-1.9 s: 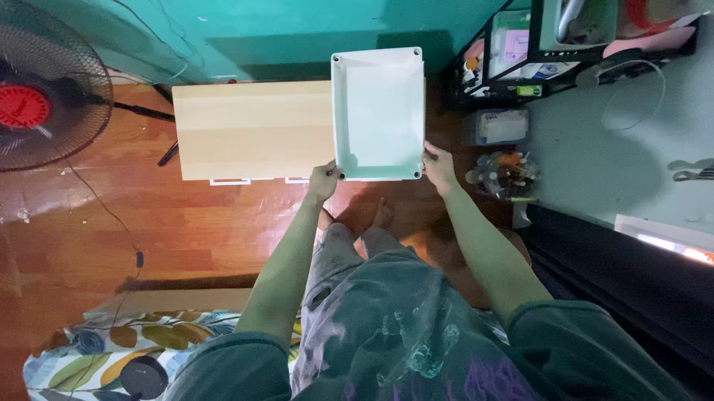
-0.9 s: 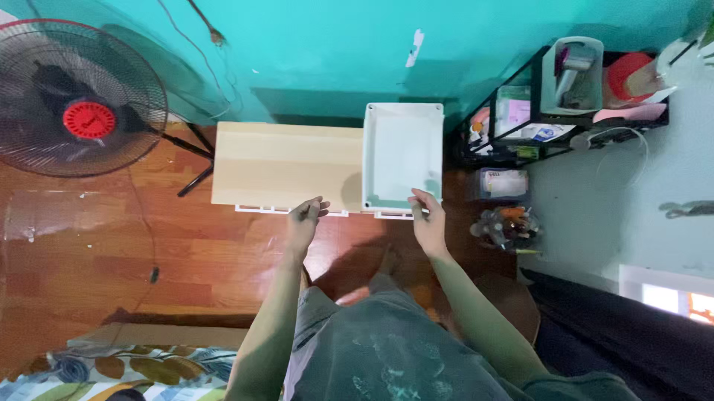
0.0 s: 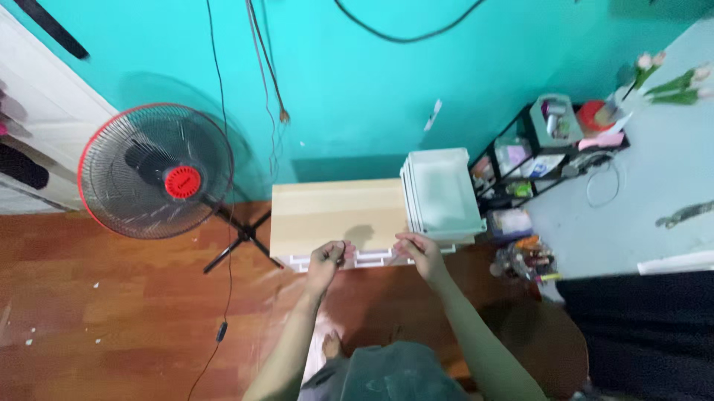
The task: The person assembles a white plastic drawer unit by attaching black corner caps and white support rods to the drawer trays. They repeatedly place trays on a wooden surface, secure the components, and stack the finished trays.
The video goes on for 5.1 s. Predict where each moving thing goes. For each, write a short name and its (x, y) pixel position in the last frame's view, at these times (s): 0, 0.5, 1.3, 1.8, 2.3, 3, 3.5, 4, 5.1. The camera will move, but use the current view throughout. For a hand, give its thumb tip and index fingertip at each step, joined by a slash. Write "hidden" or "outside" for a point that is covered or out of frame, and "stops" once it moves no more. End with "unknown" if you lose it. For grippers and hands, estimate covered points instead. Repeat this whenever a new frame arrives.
white plastic tray: (444, 192) (444, 192) (444, 192) (444, 192) (444, 192) (444, 192) (444, 192) (444, 192) (461, 192)
left hand: (341, 243)/(350, 243) (349, 245)/(356, 243) (355, 249)/(363, 247) (355, 249)/(362, 247) (354, 250)/(361, 250) (351, 250)/(359, 249) (348, 249)/(356, 249) (362, 256)/(371, 265) (439, 207)/(427, 200)
right hand: (405, 241)/(398, 238) (409, 242)/(401, 239) (412, 244)/(404, 243) (412, 244)/(402, 242) (410, 243)/(400, 241) (414, 248)/(403, 246) (413, 245)/(404, 242) (471, 269)/(463, 265) (508, 212)/(505, 210)

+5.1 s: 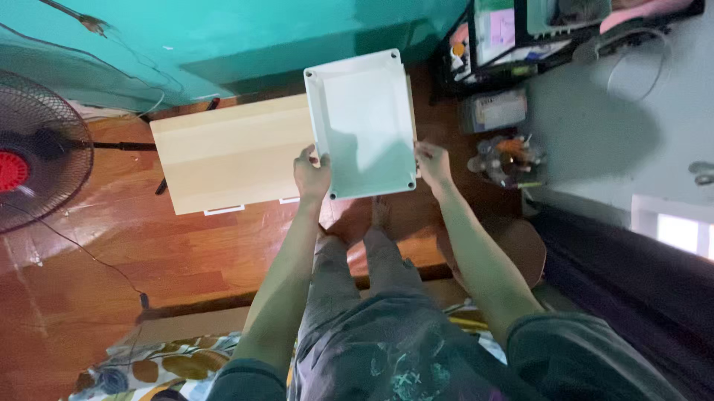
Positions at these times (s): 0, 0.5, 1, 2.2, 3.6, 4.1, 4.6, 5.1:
white plastic tray: (360, 126) (362, 129) (295, 164) (234, 210) (247, 199) (218, 186) (242, 157) (264, 156)
left hand: (325, 157)/(311, 147) (319, 163)/(315, 155) (235, 193)/(231, 177) (137, 230)/(162, 202) (160, 218)/(181, 201) (134, 202)/(167, 193) (211, 198)/(209, 180) (235, 199)/(233, 184)
right hand: (417, 150)/(417, 144) (418, 152)/(414, 148) (359, 168)/(356, 161) (335, 174)/(325, 160) (337, 172)/(325, 161) (324, 165)/(309, 162) (300, 170)/(310, 160) (307, 175)/(320, 163)

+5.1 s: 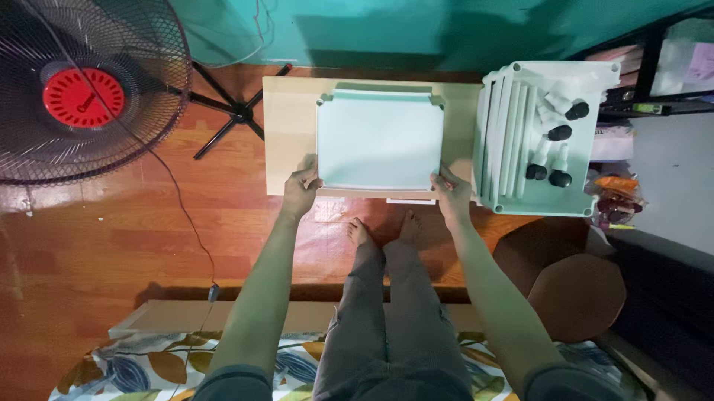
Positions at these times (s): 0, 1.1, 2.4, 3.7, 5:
white plastic tray: (379, 141) (373, 139) (366, 149) stops
black caster wheel with white stem: (560, 174) (560, 174) (654, 203) (543, 204) (223, 119)
left hand: (318, 183)/(318, 164) (317, 169)/(309, 160) (530, 187)/(529, 187) (421, 194)/(425, 186) (329, 145)/(268, 134)
right hand: (431, 175)/(440, 161) (427, 173)/(442, 161) (569, 189)/(576, 171) (485, 184)/(482, 163) (276, 112)/(265, 107)

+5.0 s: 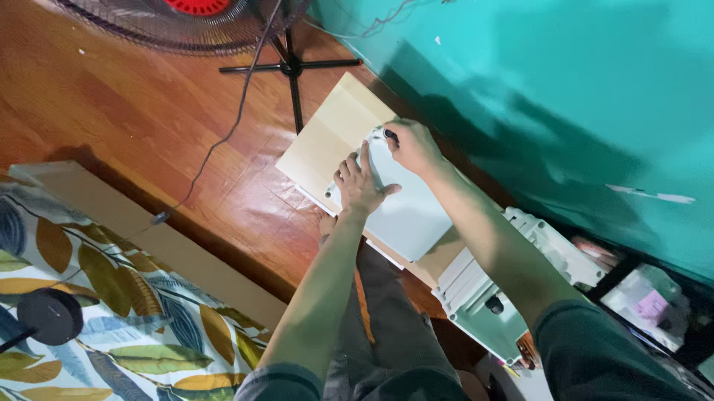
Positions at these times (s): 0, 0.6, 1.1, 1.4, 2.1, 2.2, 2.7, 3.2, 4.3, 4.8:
black caster wheel with white stem: (387, 135) (377, 130) (370, 125) (374, 131) (369, 130) (372, 123) (377, 131) (369, 131) (370, 129) (376, 133)
right hand: (389, 138)/(385, 128) (371, 138)/(374, 135) (358, 127)/(379, 126) (371, 138)/(371, 123) (363, 140)/(377, 130) (361, 125)/(381, 123) (372, 143)/(385, 133) (371, 141)/(357, 115) (367, 138)/(357, 115) (361, 141)/(387, 120)

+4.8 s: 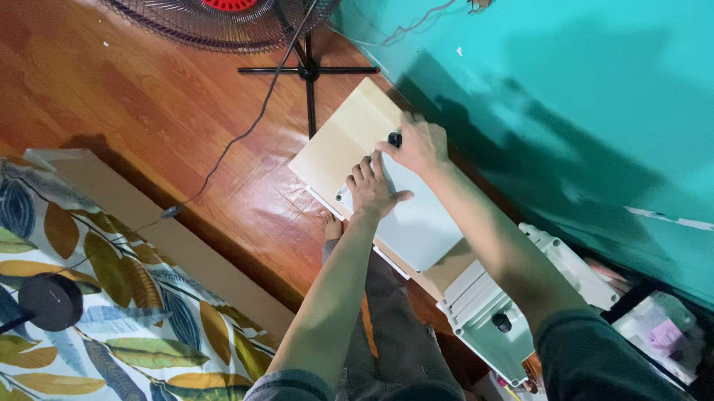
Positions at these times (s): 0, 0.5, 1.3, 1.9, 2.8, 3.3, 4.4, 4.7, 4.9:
black caster wheel with white stem: (502, 322) (502, 322) (502, 322) (502, 322) (502, 322) (498, 333) (498, 309) (486, 277) (489, 263)
left hand: (412, 198)/(373, 150) (413, 196)/(373, 147) (413, 197)/(373, 149) (413, 198)/(373, 148) (479, 321)/(469, 312) (502, 346)/(504, 344) (472, 286)/(470, 282) (472, 276)/(477, 255) (471, 284)/(488, 235)
right hand: (381, 146)/(408, 127) (390, 112)/(409, 107) (381, 137)/(395, 132) (431, 186)/(426, 186) (512, 363)/(502, 354) (522, 367)/(534, 364) (525, 336)/(536, 328) (503, 298)/(512, 294) (506, 285)/(520, 277)

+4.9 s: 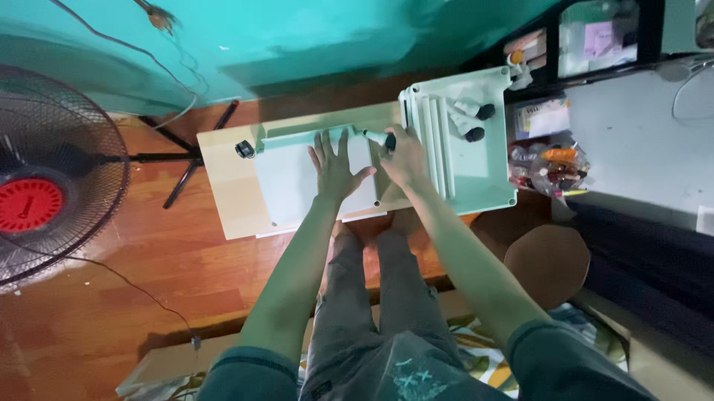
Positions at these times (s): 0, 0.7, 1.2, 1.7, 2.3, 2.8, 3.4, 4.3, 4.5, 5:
black caster wheel with white stem: (385, 140) (380, 130) (376, 128) (371, 126) (368, 122) (365, 119) (367, 119) (370, 120) (369, 125) (368, 127)
left hand: (375, 171)/(342, 130) (373, 187)/(344, 132) stops
right hand: (386, 147)/(387, 131) (378, 133)/(385, 123) (358, 117)/(359, 113) (366, 129)/(372, 123) (359, 127)/(365, 129) (359, 122)/(364, 119) (357, 126)/(366, 127) (358, 122)/(374, 117) (371, 131)/(369, 119) (357, 133)/(367, 120)

